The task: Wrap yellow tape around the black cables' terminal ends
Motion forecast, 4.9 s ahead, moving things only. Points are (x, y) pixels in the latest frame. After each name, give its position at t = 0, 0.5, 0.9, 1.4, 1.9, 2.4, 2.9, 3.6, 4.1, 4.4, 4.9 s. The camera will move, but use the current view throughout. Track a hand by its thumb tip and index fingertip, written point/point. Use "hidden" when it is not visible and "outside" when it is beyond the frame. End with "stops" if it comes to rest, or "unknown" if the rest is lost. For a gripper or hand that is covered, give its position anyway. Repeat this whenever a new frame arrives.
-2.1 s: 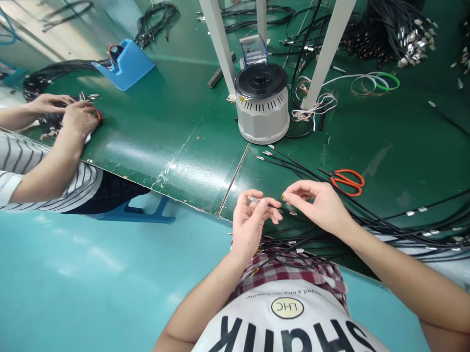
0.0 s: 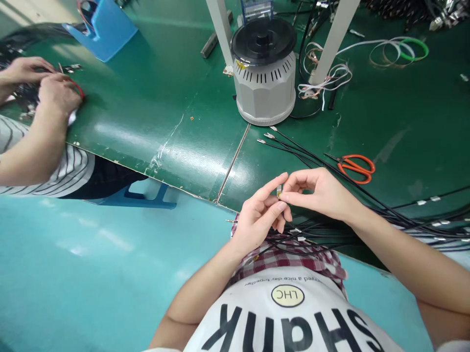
black cable with metal terminal: (281, 203) (282, 205) (282, 205) (283, 205) (282, 208) (283, 203) (281, 200) (281, 200) (285, 205) (287, 202) (255, 211)
left hand: (287, 203)/(285, 174) (286, 204)/(286, 175) (287, 205)/(287, 177) (287, 206)/(288, 176) (279, 198)/(288, 179) (286, 204)/(278, 191) (285, 201)/(278, 206) (284, 200)/(283, 207) (286, 203)/(281, 208) (284, 201)/(279, 207) (262, 205)/(259, 203)
right hand: (280, 196)/(286, 200) (283, 198)/(288, 202) (282, 198)/(287, 202) (282, 197)/(286, 200) (281, 197)/(286, 202) (283, 194)/(283, 199) (280, 194)/(280, 196) (279, 197)/(280, 196) (280, 201)/(280, 197) (282, 193)/(279, 197) (314, 158)/(317, 161)

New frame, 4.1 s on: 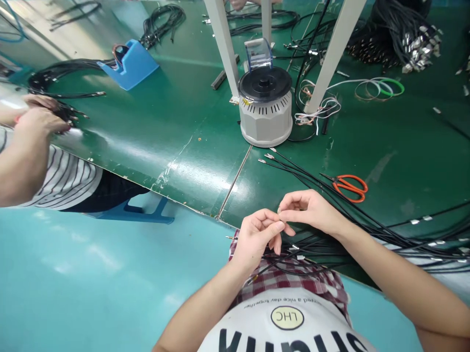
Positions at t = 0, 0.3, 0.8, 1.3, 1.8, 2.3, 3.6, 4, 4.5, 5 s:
black cable with metal terminal: (283, 224) (286, 220) (256, 229) hidden hidden hidden hidden hidden hidden hidden
black cable with metal terminal: (286, 171) (286, 171) (289, 173) (273, 206) (264, 220) (263, 214) (261, 214) (263, 216) (265, 215) (265, 213)
left hand: (284, 222)/(280, 226) (283, 220)/(279, 226) (263, 223)/(260, 221) (252, 200)/(252, 198) (256, 203)/(261, 208) (257, 199)/(264, 204) (252, 198)/(261, 202) (253, 196)/(260, 201) (254, 197)/(261, 200) (258, 196)/(262, 198)
right hand: (279, 220)/(279, 215) (281, 212)/(279, 215) (310, 179)/(312, 181) (299, 234)/(298, 235) (284, 237)/(285, 240) (250, 163)/(255, 168) (243, 111)/(237, 112) (242, 120)/(239, 125) (243, 101)/(239, 108) (235, 94)/(228, 95)

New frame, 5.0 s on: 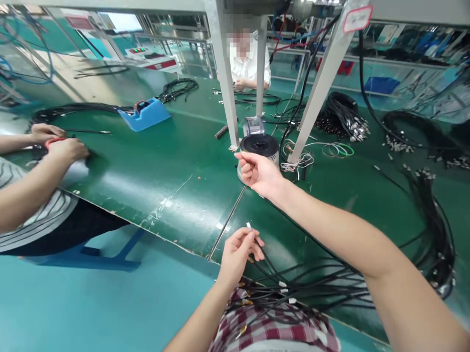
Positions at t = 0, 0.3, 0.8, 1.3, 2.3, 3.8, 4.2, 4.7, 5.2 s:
piece of yellow tape: (239, 154) (260, 222) (274, 241) (274, 243) (272, 233) (265, 239) (262, 238) (261, 238) (258, 236)
left hand: (255, 231)/(258, 234) (255, 232)/(257, 236) (273, 239)/(267, 241) (271, 240)/(267, 244) (260, 237)/(257, 231) (269, 245)/(264, 228) (266, 241)/(263, 230) (259, 238)/(261, 232) (264, 241)/(259, 246)
right hand: (243, 155)/(239, 156) (260, 207)/(258, 232) (260, 228)/(280, 252) (261, 228)/(279, 250) (273, 233)/(271, 235) (266, 238)/(267, 243) (265, 238)/(266, 243) (264, 238)/(265, 243) (261, 236)/(259, 238)

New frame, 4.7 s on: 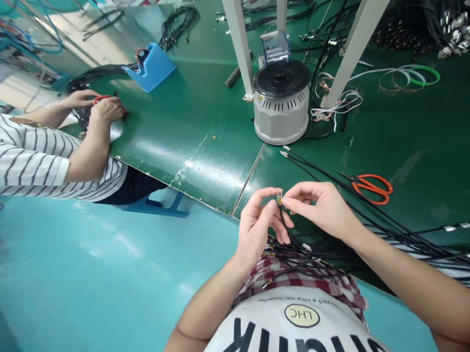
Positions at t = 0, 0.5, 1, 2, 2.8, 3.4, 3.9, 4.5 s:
black cable with metal terminal: (306, 166) (306, 166) (306, 166) (306, 166) (302, 162) (292, 186) (278, 203) (268, 201)
left hand: (278, 201)/(281, 195) (284, 205)/(278, 210) (283, 205)/(278, 212) (280, 207)/(278, 212) (277, 207)/(277, 202) (280, 192)/(281, 181) (277, 187)/(281, 192) (269, 188)/(275, 193)
right hand: (283, 202)/(284, 207) (279, 199)/(278, 201) (277, 202)/(277, 201) (275, 200)/(276, 202) (298, 176)/(300, 177) (302, 197)/(298, 200) (279, 147)/(278, 147) (253, 91)/(244, 97)

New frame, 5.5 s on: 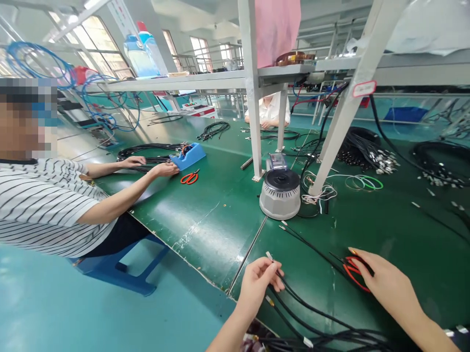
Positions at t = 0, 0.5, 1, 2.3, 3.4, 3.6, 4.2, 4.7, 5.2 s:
orange-handled scissors: (354, 270) (362, 274) (365, 269) outside outside outside outside (367, 255) (358, 252)
black cable with metal terminal: (283, 281) (285, 279) (287, 277) (362, 320) (357, 328) (355, 327) (356, 330) (333, 298) (297, 280)
piece of yellow tape: (352, 250) hidden hidden (390, 306) (383, 311) (382, 313) (380, 326) (368, 243) (337, 255)
left hand: (278, 262)/(281, 268) (279, 262)/(282, 267) (282, 262)/(283, 261) (349, 324)/(357, 325) (345, 330)/(356, 336) (344, 330)/(355, 336) (348, 334)/(356, 341) (322, 306)/(326, 305) (296, 271)/(295, 271)
right hand: (354, 262)/(352, 250) (370, 281)/(365, 264) (371, 274)/(368, 257) outside/(414, 341) outside/(403, 349) unknown

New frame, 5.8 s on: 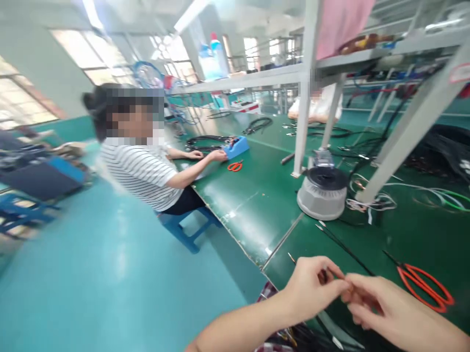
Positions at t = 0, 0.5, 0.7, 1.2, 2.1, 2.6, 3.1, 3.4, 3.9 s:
left hand: (350, 288)/(346, 283) (347, 284)/(340, 288) (340, 271)/(335, 276) (338, 268)/(336, 269) (339, 277)/(334, 253) stops
right hand: (348, 305)/(353, 311) (346, 291)/(345, 289) (353, 270)/(343, 269) (347, 272)/(342, 273) (337, 266)/(338, 271) stops

